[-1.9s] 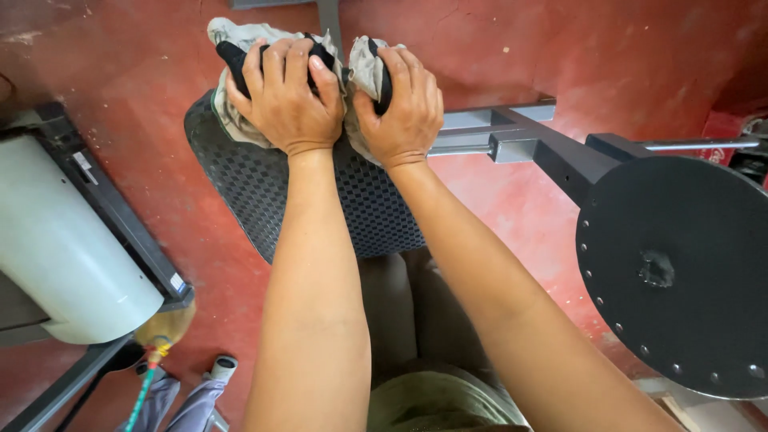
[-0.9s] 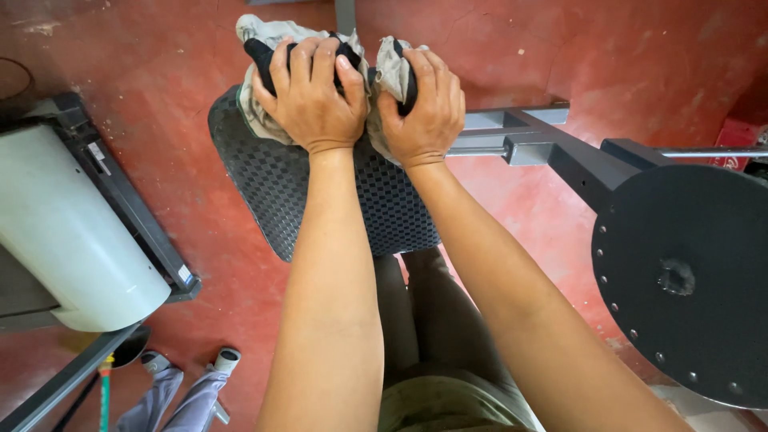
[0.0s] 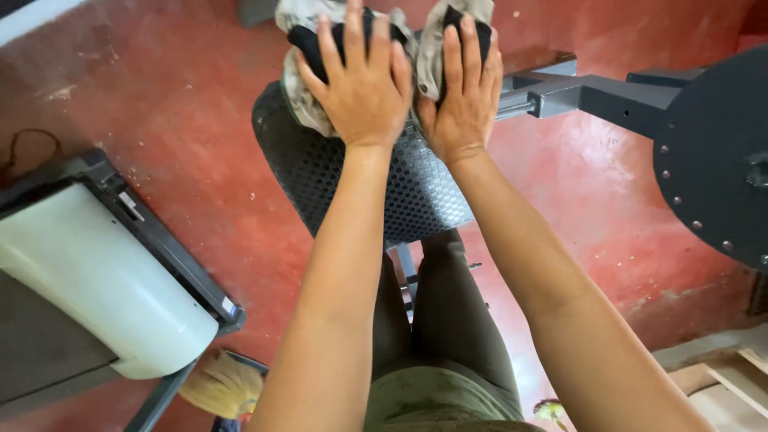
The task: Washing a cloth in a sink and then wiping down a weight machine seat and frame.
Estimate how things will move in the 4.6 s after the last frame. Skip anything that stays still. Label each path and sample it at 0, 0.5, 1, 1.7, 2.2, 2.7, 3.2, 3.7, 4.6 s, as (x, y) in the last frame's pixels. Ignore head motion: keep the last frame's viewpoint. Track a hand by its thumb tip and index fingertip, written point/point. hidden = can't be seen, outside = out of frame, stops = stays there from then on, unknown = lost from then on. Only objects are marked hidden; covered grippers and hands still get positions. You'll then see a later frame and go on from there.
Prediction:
grey cloth with black sponge: (340, 54) (386, 175) (374, 231) (326, 229) (269, 87) (311, 209) (296, 76) (283, 190) (281, 90)
grey cloth with black sponge: (454, 48) (459, 181) (450, 210) (357, 79) (348, 82) (351, 76) (354, 72) (353, 77) (440, 73)
left hand: (395, 43)/(380, 12) (415, 193)/(429, 166) (402, 246)/(405, 223) (352, 224)/(297, 220) (291, 82)/(245, 69) (345, 209)/(313, 195) (313, 57)/(304, 61) (268, 178)/(281, 172) (337, 87)/(294, 58)
right hand: (419, 87)/(453, 33) (415, 203)/(426, 173) (427, 232)/(412, 214) (314, 116)/(320, 61) (310, 125)/(309, 61) (314, 123)/(311, 61) (310, 117)/(312, 57) (314, 128)/(313, 63) (402, 93)/(433, 44)

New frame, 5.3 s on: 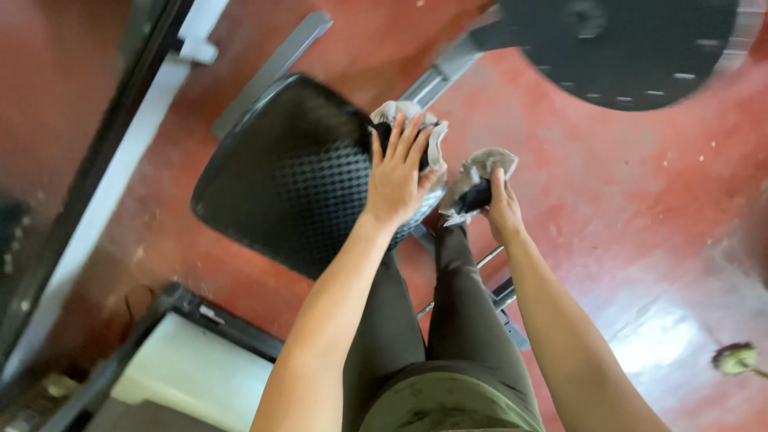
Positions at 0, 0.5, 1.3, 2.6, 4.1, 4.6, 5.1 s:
grey cloth with black sponge: (406, 134) (635, 65) (628, 237) (462, 333) (326, 225) (346, 181) (350, 182)
grey cloth with black sponge: (479, 186) (647, 197) (561, 300) (504, 359) (408, 235) (421, 216) (414, 164)
left hand: (446, 165)/(430, 128) (664, 108)/(708, 86) (628, 251)/(651, 212) (477, 320)/(453, 298) (372, 232)/(365, 200) (384, 187)/(386, 158) (386, 186)/(381, 158)
right hand: (497, 167)/(494, 171) (703, 190)/(656, 179) (606, 284)/(564, 279) (551, 366)/(513, 341) (419, 226)/(436, 211) (406, 188)/(444, 187) (373, 132)/(381, 132)

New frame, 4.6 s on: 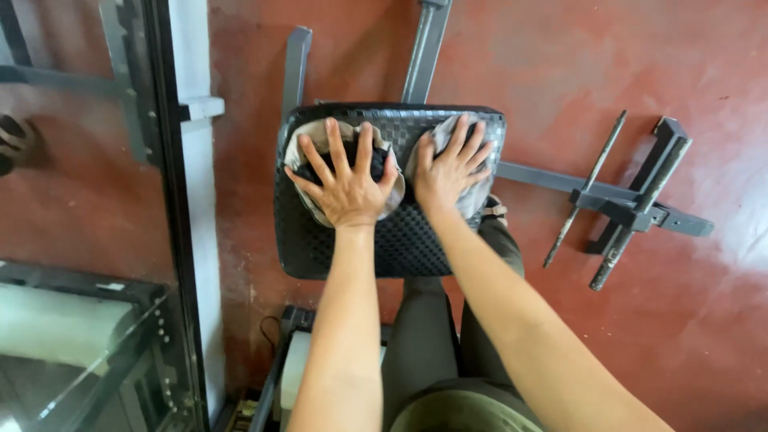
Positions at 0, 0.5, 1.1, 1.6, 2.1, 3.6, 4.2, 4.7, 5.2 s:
grey cloth with black sponge: (344, 166) (350, 164) (351, 166) (353, 167) (351, 163) (350, 160) (279, 186) (294, 166) (306, 228)
grey cloth with black sponge: (454, 162) (410, 112) (499, 164) (481, 216) (489, 196) (447, 174) (331, 133) (325, 131) (310, 139)
left hand: (389, 153)/(371, 122) (391, 150)/(369, 124) (397, 154)/(374, 123) (399, 154)/(377, 125) (396, 152)/(373, 122) (397, 148)/(379, 118) (282, 176)/(257, 172) (269, 125)/(282, 125) (269, 192)/(291, 196)
right hand: (424, 140)/(464, 119) (347, 100)/(360, 96) (501, 137)/(515, 140) (497, 180)/(488, 180) (499, 162)/(486, 179) (420, 192)/(416, 162) (307, 157)/(291, 124) (286, 147)/(269, 119) (278, 157)/(269, 120)

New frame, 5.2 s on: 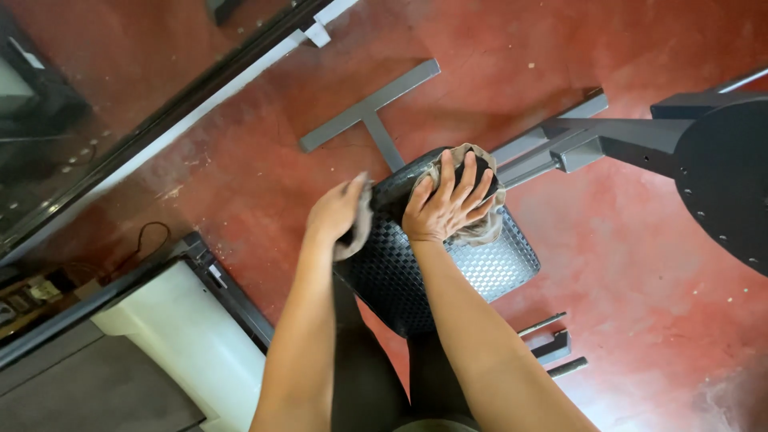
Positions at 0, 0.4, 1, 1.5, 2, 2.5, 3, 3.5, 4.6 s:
grey cloth with black sponge: (356, 222) (418, 172) (331, 207) (385, 129) (390, 175) (423, 120) (321, 199) (357, 185) (401, 177)
grey cloth with black sponge: (462, 190) (461, 184) (455, 175) (445, 164) (450, 162) (453, 167) (452, 165) (457, 168) (470, 155)
left hand: (366, 176)/(361, 185) (433, 145)/(439, 140) (328, 196)/(345, 211) (394, 102)/(403, 114) (407, 164)/(405, 164) (432, 108)/(439, 116) (332, 218)/(331, 178) (391, 188)/(376, 158) (451, 177)/(428, 156)
right hand: (427, 177)/(446, 149) (420, 179)/(445, 148) (453, 134)/(462, 141) (443, 127)/(456, 131) (445, 129)/(458, 133) (448, 133)/(468, 135) (445, 129)/(463, 133) (448, 128)/(456, 137) (426, 122)/(418, 133)

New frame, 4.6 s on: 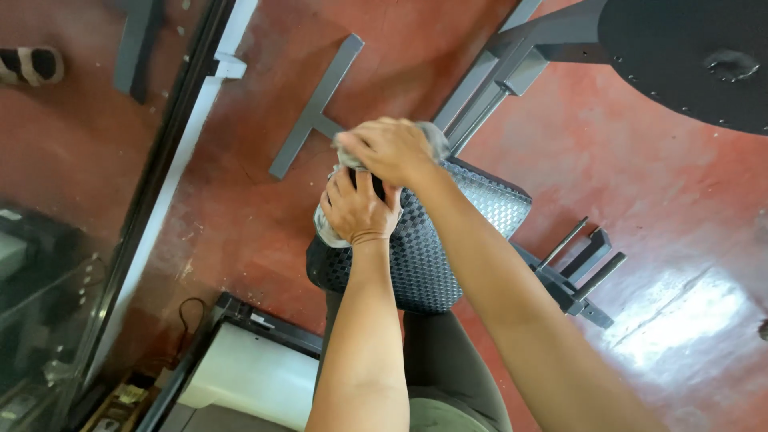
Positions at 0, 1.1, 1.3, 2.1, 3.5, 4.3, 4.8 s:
grey cloth with black sponge: (350, 198) (366, 182) stops
grey cloth with black sponge: (408, 142) (505, 200) (493, 191) (497, 188) (419, 152) (433, 158) (444, 162)
left hand: (395, 178)/(367, 164) (393, 175)/(366, 151) stops
right hand: (347, 136)/(351, 142) (489, 164)/(496, 173) (479, 161)/(482, 164) (493, 161)/(498, 171) (408, 125)/(408, 131) (422, 127)/(422, 128) (437, 146)/(426, 135)

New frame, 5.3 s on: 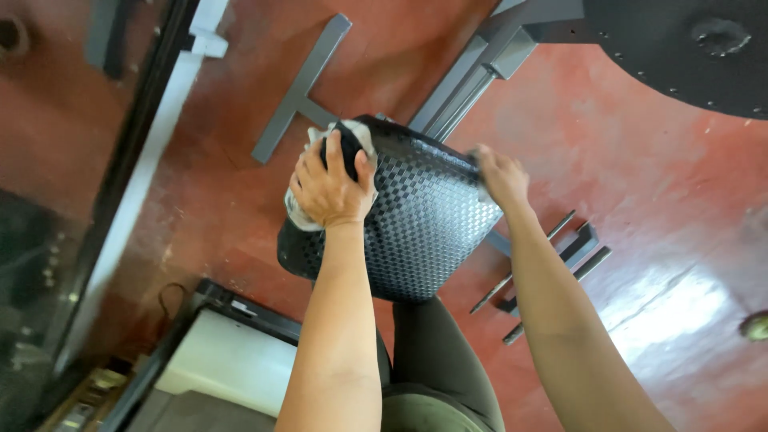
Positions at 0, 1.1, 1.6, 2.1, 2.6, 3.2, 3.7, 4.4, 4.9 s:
grey cloth with black sponge: (336, 162) (294, 242) (405, 271) (387, 297) (341, 287) (411, 284) (312, 294) (343, 297) (278, 268)
grey cloth with black sponge: (484, 174) (275, 247) (245, 278) (269, 269) (285, 263) (284, 263) (273, 266) (275, 262) (295, 244)
left hand: (366, 155)/(336, 129) (299, 252)/(282, 242) (386, 260)/(389, 252) (381, 300)/(374, 288) (329, 291)/(325, 270) (392, 291)/(408, 277) (306, 296)/(298, 279) (340, 301)/(324, 289) (301, 266)/(270, 270)
right hand: (477, 149)/(479, 155) (262, 261)/(248, 231) (241, 289)/(233, 258) (260, 278)/(246, 253) (270, 269)/(256, 248) (267, 269)/(253, 248) (262, 281)/(250, 250) (260, 279)/(252, 248) (280, 260)/(260, 249)

